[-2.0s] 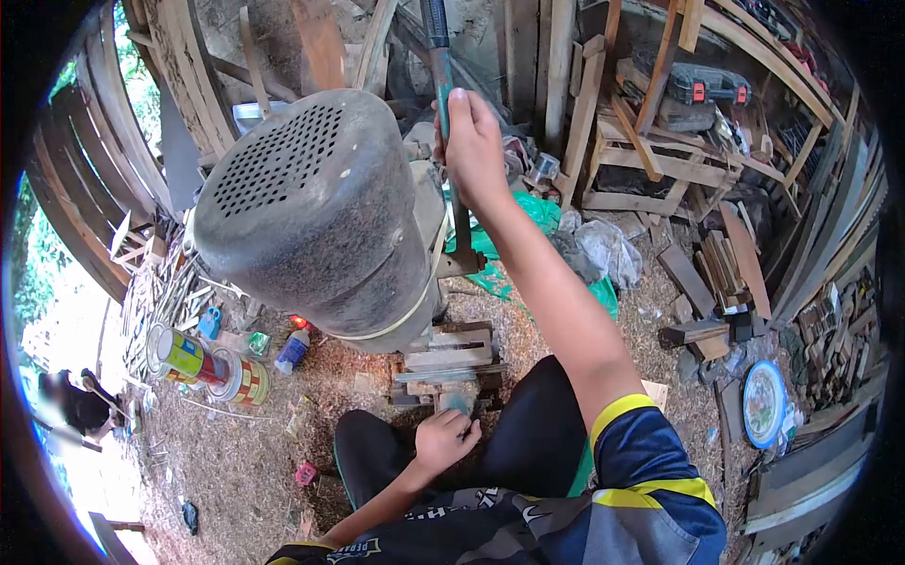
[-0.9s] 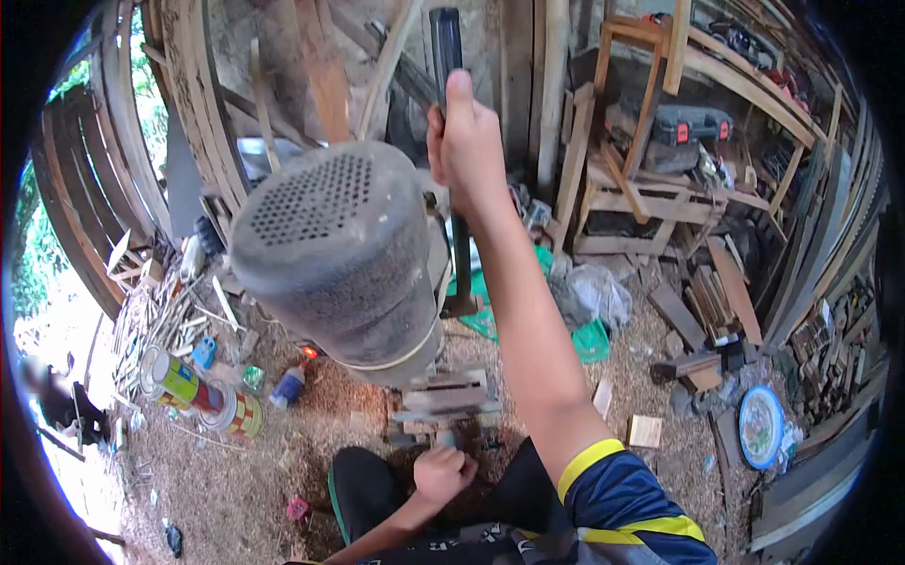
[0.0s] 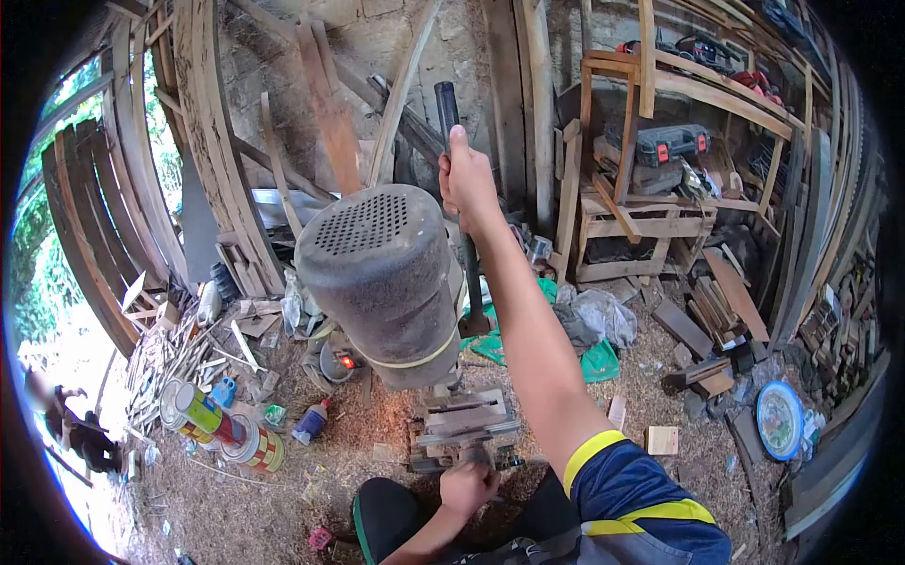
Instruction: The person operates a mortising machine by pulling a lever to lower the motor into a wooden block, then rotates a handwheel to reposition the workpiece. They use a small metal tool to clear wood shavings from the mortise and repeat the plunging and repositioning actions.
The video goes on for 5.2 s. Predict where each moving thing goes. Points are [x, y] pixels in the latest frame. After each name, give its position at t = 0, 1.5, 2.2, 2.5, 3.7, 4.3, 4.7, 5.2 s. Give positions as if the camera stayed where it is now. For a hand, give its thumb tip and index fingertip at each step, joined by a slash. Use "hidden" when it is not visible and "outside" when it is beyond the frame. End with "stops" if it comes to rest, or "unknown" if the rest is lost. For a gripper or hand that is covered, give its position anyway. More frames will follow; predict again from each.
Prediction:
green feed lever with black grip: [460, 198] [466, 245] hidden hidden hidden hidden hidden hidden
right hand: [458, 125]/[445, 169] [468, 114]/[453, 180] [469, 203]/[473, 203] [535, 329]/[537, 330] [503, 459]/[502, 465] [508, 460]/[523, 465] stops

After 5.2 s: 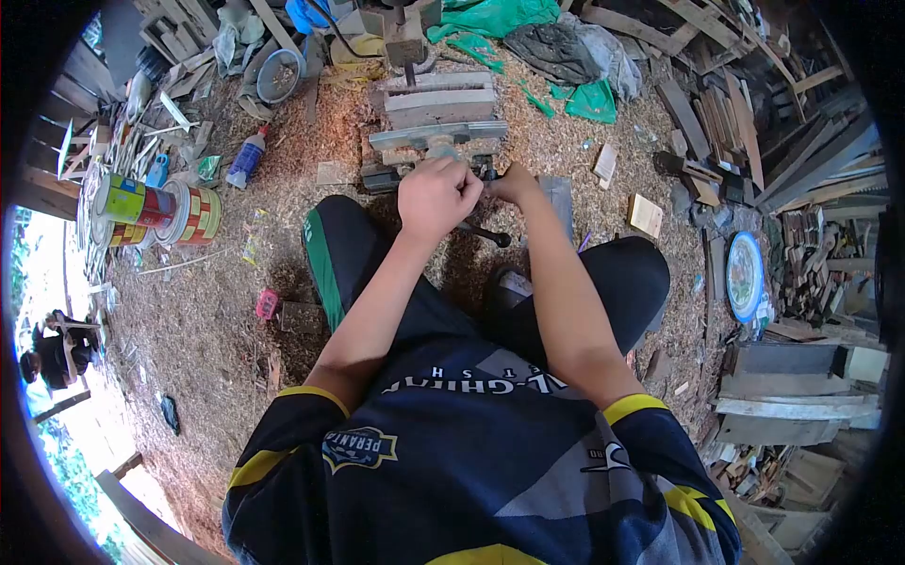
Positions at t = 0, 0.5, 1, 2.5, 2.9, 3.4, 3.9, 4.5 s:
right hand: [483, 187]/[504, 183] [478, 182]/[497, 175] [475, 178]/[490, 183] [475, 177]/[495, 166] [479, 176]/[496, 167] [478, 181]/[494, 171] [475, 183]/[499, 169] [530, 86]/[534, 83]

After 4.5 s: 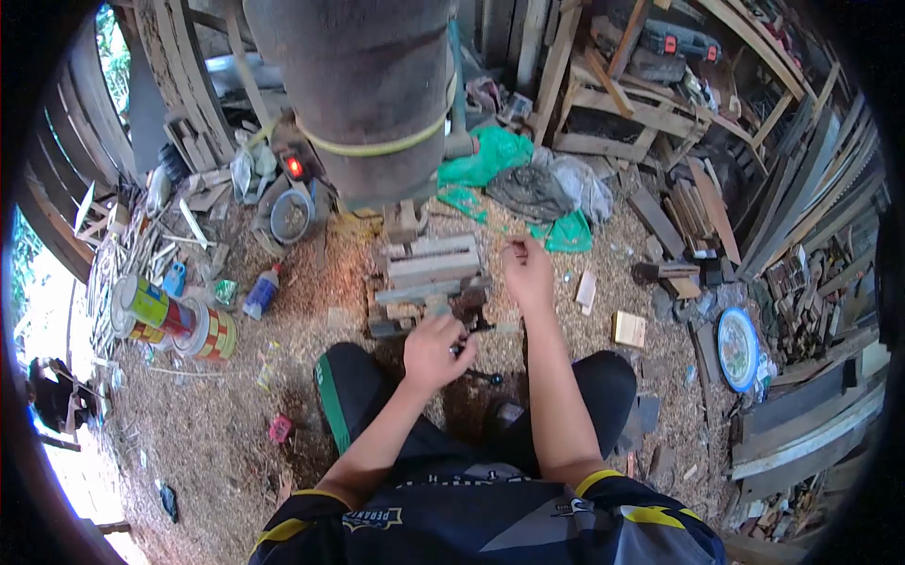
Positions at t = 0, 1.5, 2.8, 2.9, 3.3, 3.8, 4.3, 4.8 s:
green feed lever with black grip: [455, 64] [450, 12] [459, 1] [462, 45] hidden hidden hidden [483, 14]
right hand: [506, 249]/[510, 243] outside/[445, 2] outside outside outside outside outside outside

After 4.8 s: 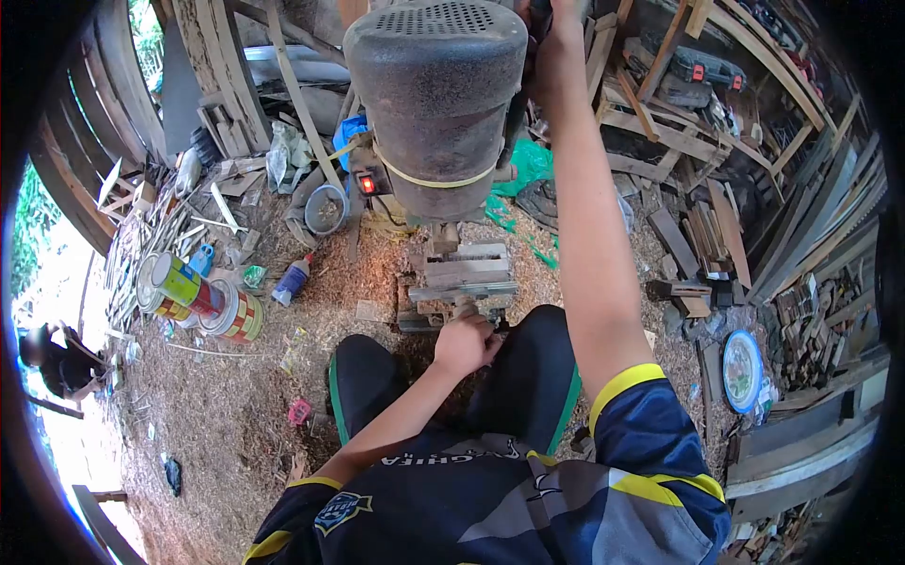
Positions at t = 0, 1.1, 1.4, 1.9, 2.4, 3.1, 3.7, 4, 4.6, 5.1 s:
green feed lever with black grip: [533, 49] [565, 253] [534, 291] [534, 296] [517, 311] [515, 310] [529, 304] [527, 242] [545, 102] hidden
gray mortiser motor head: [436, 102] [440, 135] [439, 139] [441, 153] [461, 159] [464, 143] [401, 157] [276, 203] [397, 139] [469, 107]
right hand: outside/[538, 27] [654, 312]/[555, 273] [620, 337]/[551, 348] [519, 324]/[535, 314] [504, 352]/[523, 352] [508, 352]/[522, 351] [522, 336]/[535, 329] [649, 228]/[592, 217] [568, 76]/[572, 53] [502, 39]/[502, 32]

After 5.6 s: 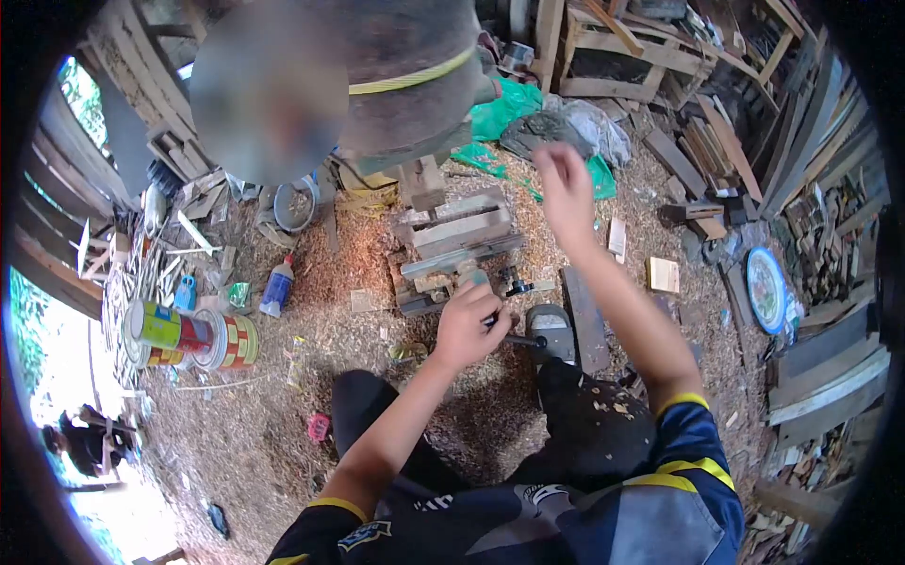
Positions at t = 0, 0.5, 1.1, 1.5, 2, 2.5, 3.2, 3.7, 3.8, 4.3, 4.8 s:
metal table handwheel: [478, 311] [487, 316] [482, 316] [483, 315] [482, 316] [482, 317] [481, 318] [481, 318] [480, 318] [485, 309] [492, 295]
left hand: [505, 310]/[494, 314] [500, 314]/[499, 312] [495, 325]/[500, 309] [500, 326]/[504, 310] [498, 327]/[504, 313] [497, 327]/[503, 314] [495, 327]/[502, 314] [495, 324]/[500, 314] [495, 326]/[501, 314] [508, 326]/[513, 318] [520, 291]/[509, 299]
right hand: [539, 153]/[537, 157] [519, 320]/[525, 326] [502, 335]/[525, 349] [504, 335]/[522, 348] [501, 337]/[519, 349] [503, 337]/[521, 350] [504, 341]/[518, 348] [502, 345]/[516, 349] [501, 345]/[515, 348] [531, 284]/[539, 289] [508, 36]/[494, 37]

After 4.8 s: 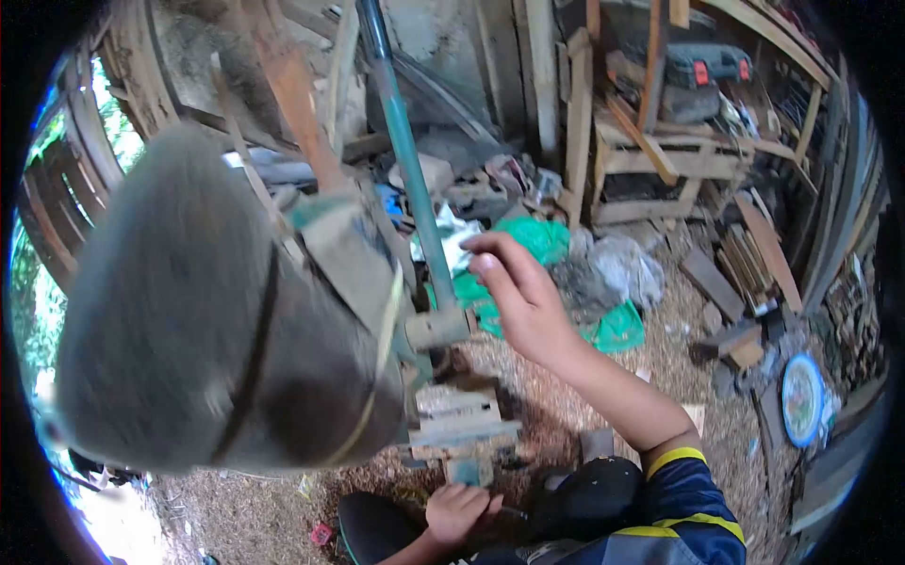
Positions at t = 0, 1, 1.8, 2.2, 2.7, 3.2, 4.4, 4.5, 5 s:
green feed lever with black grip: [402, 141] [364, 104] [378, 186] [387, 224] [344, 355] outside [493, 528] [488, 516] [494, 494]
gray mortiser motor head: [226, 318] [236, 317] [235, 376] [243, 423] [219, 532] [247, 478] [351, 371] [366, 356] [388, 319]
metal table handwheel: [467, 499] [463, 503] [462, 503] [460, 505] [459, 504] [455, 501] [457, 502] [452, 502] [446, 507]
left hand: [497, 496]/[483, 504] [487, 492]/[475, 512] [486, 492]/[474, 511] [485, 494]/[474, 514] [483, 495]/[473, 512] [485, 494]/[476, 506] [480, 501]/[472, 505] [474, 502]/[469, 505] [465, 504]/[467, 504]
right hand: [479, 264]/[468, 257] outside/[337, 80] outside/[285, 49] outside/[286, 48] unknown

